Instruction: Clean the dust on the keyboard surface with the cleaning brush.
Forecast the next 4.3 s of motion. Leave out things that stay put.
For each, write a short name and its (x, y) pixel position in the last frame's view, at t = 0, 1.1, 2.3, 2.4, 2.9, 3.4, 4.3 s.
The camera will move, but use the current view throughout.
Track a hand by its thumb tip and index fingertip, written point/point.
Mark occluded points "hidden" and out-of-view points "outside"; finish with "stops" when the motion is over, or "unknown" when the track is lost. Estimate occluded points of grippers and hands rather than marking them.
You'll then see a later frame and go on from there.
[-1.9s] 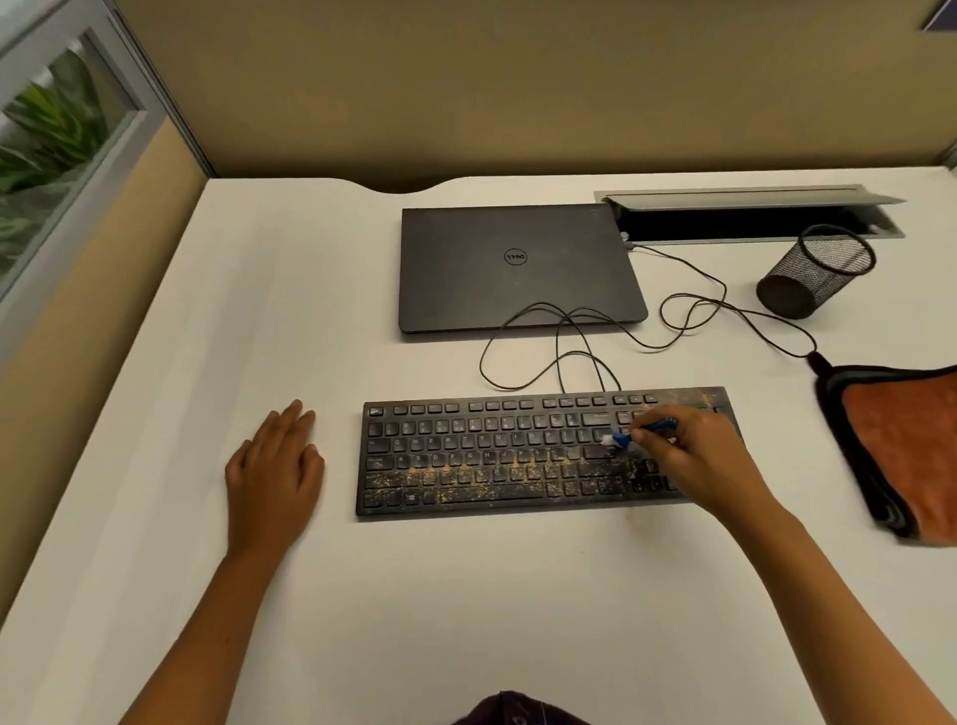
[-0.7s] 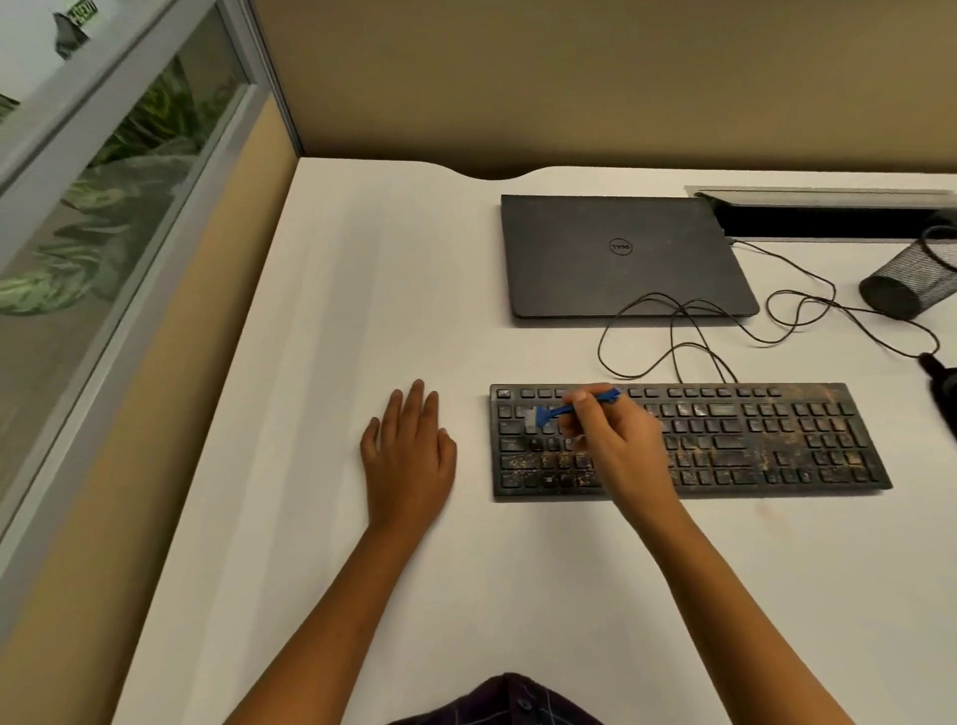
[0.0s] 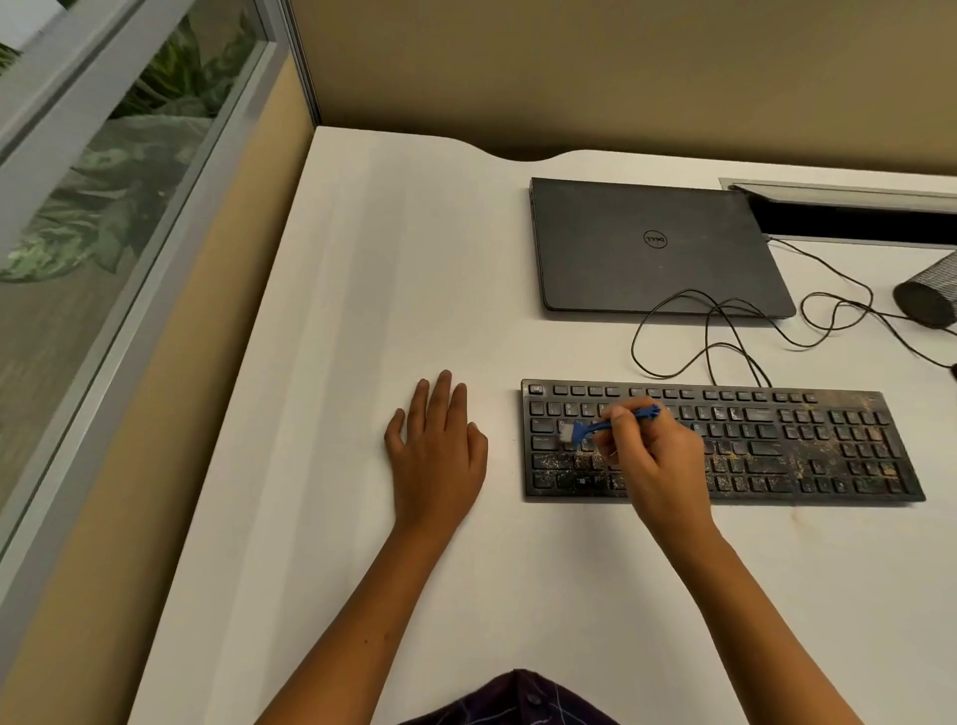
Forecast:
small blue cleaning brush: (609, 423) (601, 421) (618, 430) (620, 421) (615, 430) (627, 411) (632, 428)
right hand: (617, 407)/(603, 422) (606, 406)/(591, 429) (625, 408)/(610, 433) (623, 407)/(607, 428) (620, 402)/(604, 430) (631, 391)/(612, 414) (636, 405)/(617, 427)

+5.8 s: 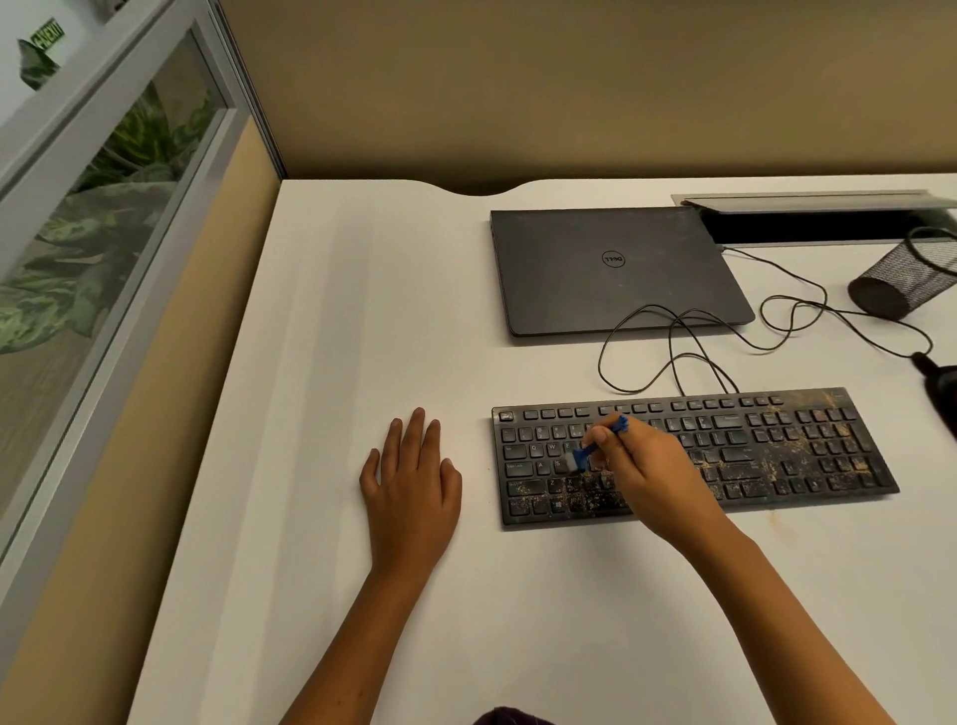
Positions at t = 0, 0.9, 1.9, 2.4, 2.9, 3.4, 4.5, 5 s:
small blue cleaning brush: (595, 444) (603, 454) (612, 451) (615, 438) (622, 452) (622, 442) (623, 455) (647, 443)
right hand: (597, 428)/(583, 444) (600, 434)/(591, 458) (611, 424)/(604, 451) (615, 425)/(603, 448) (622, 431)/(610, 455) (616, 439)/(605, 446) (620, 452)/(611, 458) (641, 437)/(632, 449)

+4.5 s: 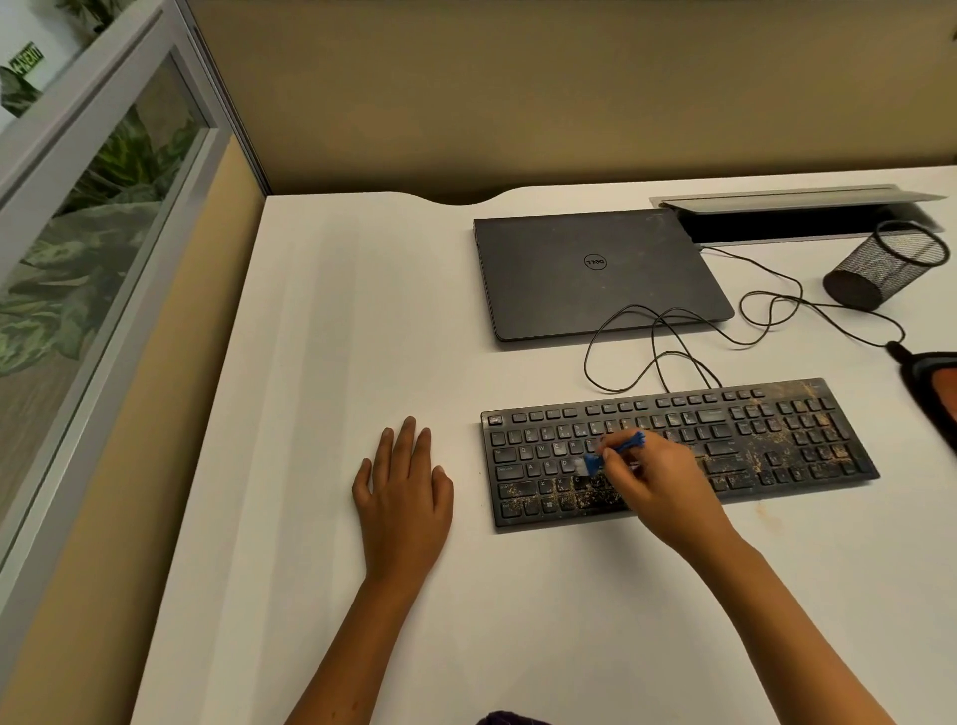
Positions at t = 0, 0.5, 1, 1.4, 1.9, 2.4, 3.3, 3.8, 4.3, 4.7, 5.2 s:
small blue cleaning brush: (610, 453) (632, 440) (615, 456) (626, 447) (620, 443) (636, 437) (639, 454) (630, 446) (632, 451) (631, 455) (645, 447)
right hand: (606, 450)/(598, 456) (626, 435)/(618, 447) (612, 448)/(608, 466) (621, 438)/(615, 455) (618, 440)/(613, 458) (633, 429)/(621, 439) (637, 439)/(635, 461) (627, 438)/(616, 444) (630, 447)/(617, 449) (631, 458)/(610, 451) (642, 437)/(634, 448)

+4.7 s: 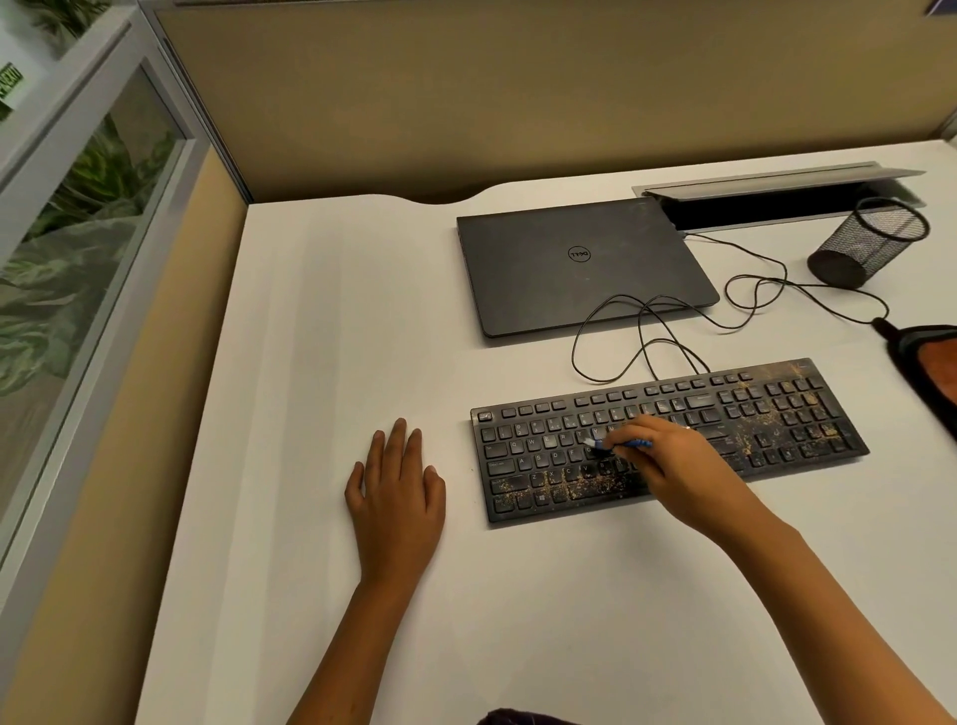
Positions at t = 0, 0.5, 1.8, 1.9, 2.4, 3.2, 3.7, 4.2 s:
small blue cleaning brush: (619, 444) (633, 435) (643, 436) (649, 429) (648, 435) (665, 431) (669, 419) (665, 441)
right hand: (619, 447)/(599, 441) (630, 426)/(622, 438) (641, 430)/(638, 448) (644, 423)/(643, 445) (649, 428)/(645, 449) (661, 422)/(652, 435) (664, 417)/(651, 425) (660, 430)/(657, 451)

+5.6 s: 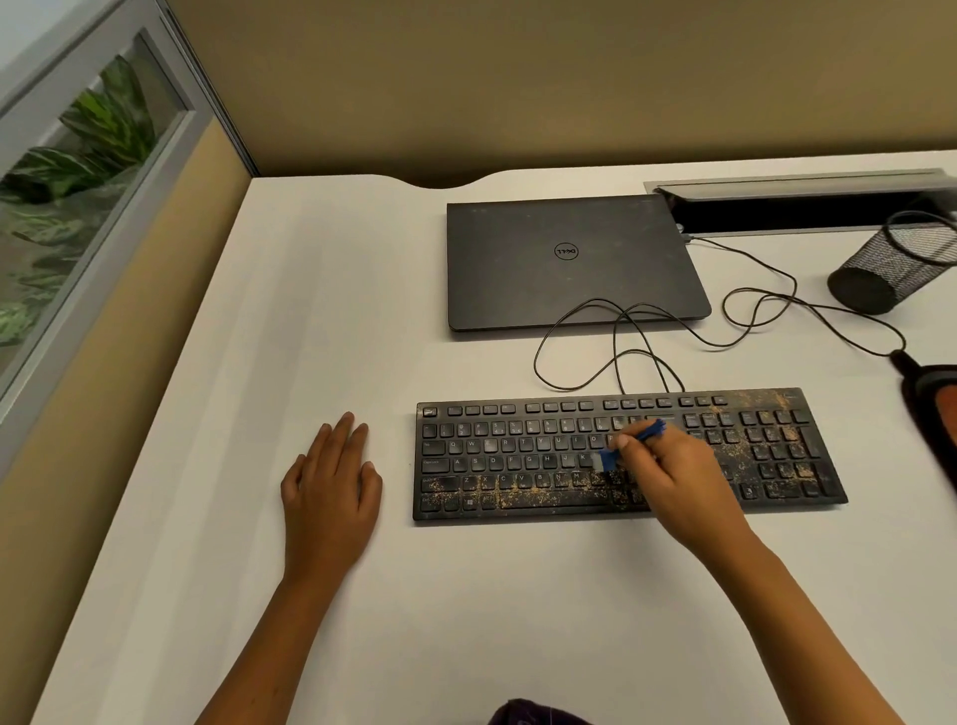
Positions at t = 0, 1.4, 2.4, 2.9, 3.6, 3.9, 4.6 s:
small blue cleaning brush: (630, 444) (632, 427) (660, 431) (640, 444) (654, 443) (659, 443) (667, 447)
right hand: (624, 432)/(616, 449) (623, 416)/(612, 441) (653, 422)/(637, 447) (634, 431)/(631, 463) (650, 427)/(633, 449) (653, 430)/(635, 451) (667, 429)/(651, 455)

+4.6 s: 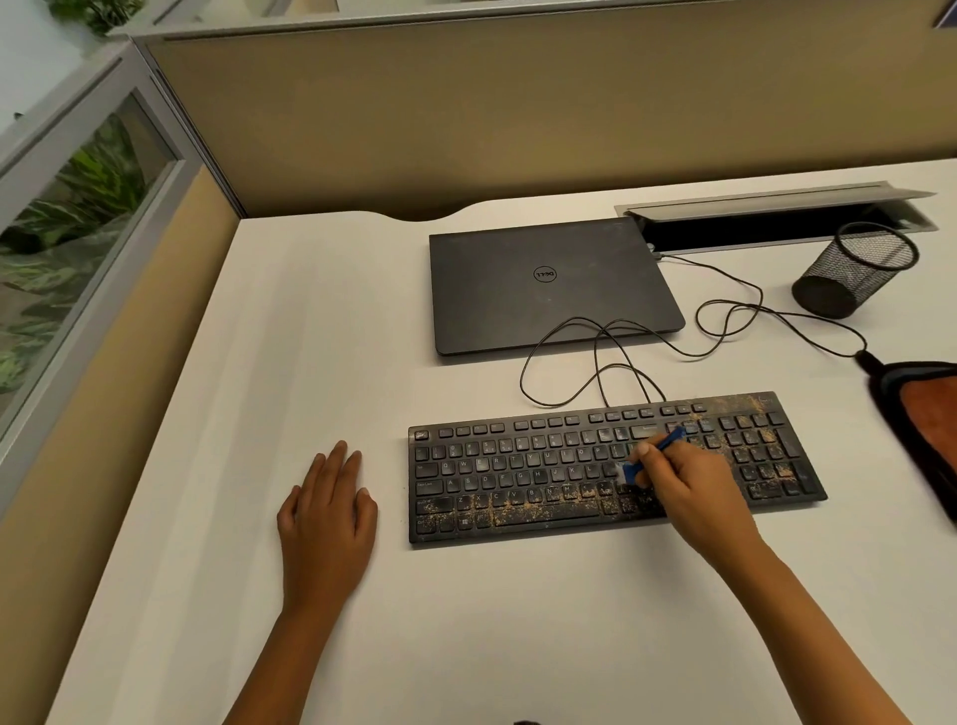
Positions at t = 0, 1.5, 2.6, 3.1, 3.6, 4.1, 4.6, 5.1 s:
small blue cleaning brush: (650, 454) (668, 440) (665, 456) (701, 440) (710, 448) (715, 437) (722, 452) (658, 455)
right hand: (648, 437)/(636, 463) (661, 434)/(651, 459) (663, 440)/(654, 467) (698, 431)/(680, 453) (711, 435)/(699, 465) (710, 427)/(698, 460) (722, 440)/(704, 463) (651, 453)/(647, 446)

